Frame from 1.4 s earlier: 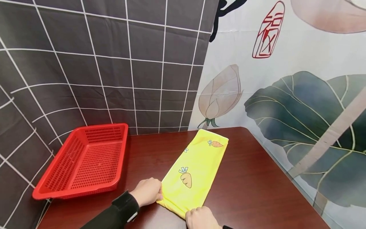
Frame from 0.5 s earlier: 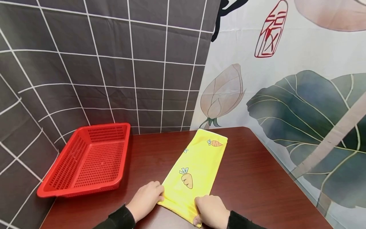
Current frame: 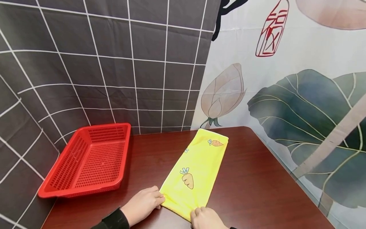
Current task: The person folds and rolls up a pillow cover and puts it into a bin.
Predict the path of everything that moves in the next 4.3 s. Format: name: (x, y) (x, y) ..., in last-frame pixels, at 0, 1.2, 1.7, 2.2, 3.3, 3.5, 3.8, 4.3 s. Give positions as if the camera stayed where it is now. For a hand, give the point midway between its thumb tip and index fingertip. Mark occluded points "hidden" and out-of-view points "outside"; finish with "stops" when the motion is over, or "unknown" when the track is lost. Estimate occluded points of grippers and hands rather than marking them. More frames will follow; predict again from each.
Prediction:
yellow carrot-print pillow cover: (197, 172) (194, 170) (194, 172) (193, 175) stops
left hand: (162, 208) (165, 203) (165, 202) (165, 202) (163, 218) (163, 212) (164, 208) (164, 214)

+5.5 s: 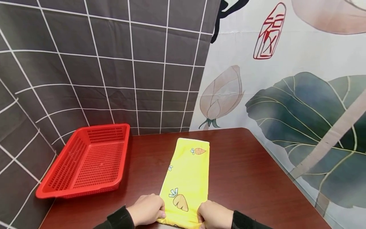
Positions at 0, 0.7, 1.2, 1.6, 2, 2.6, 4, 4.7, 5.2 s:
yellow carrot-print pillow cover: (187, 182) (187, 182) (186, 182) (186, 182) (187, 184) (183, 185) (182, 183) stops
right hand: (206, 228) (205, 226) outside (199, 228) (204, 228) (208, 224) (201, 225) (204, 220) (203, 221)

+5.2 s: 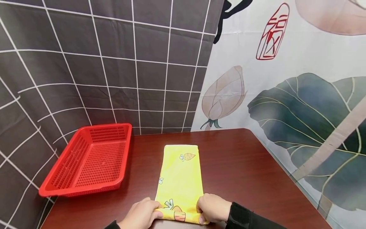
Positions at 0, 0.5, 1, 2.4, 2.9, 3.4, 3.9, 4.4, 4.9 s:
left hand: (164, 217) (162, 213) (166, 219) (164, 224) (162, 226) (164, 224) (164, 223) (163, 217) (164, 226)

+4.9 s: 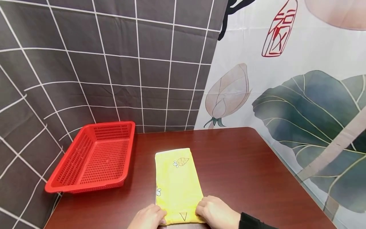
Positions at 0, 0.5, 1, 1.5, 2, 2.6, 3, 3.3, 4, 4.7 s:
left hand: (167, 224) (164, 225) (163, 226) (163, 225) (163, 225) (163, 220) (161, 216) (160, 215) (162, 219) (161, 221)
right hand: (202, 219) (205, 224) (201, 219) (204, 214) (201, 209) (201, 207) (202, 204) (202, 205) (203, 204) (201, 216)

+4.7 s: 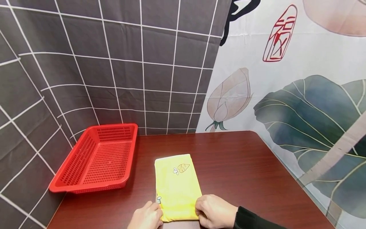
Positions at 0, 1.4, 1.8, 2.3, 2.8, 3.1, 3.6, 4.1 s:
yellow carrot-print pillow cover: (177, 188) (184, 192) (185, 193) (184, 194) (185, 194) (185, 193) (183, 194) (179, 196)
right hand: (202, 218) (203, 224) (206, 222) (204, 220) outside (205, 221) (206, 218) (205, 217)

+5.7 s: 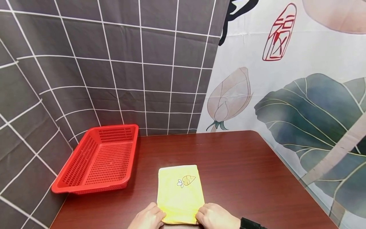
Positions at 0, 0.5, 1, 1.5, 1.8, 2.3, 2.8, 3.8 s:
left hand: (165, 224) (165, 223) (165, 222) (165, 222) (164, 221) (161, 215) (160, 214) (165, 220)
right hand: (203, 224) (202, 221) (203, 213) (204, 211) (204, 211) (204, 211) (203, 210) (201, 208)

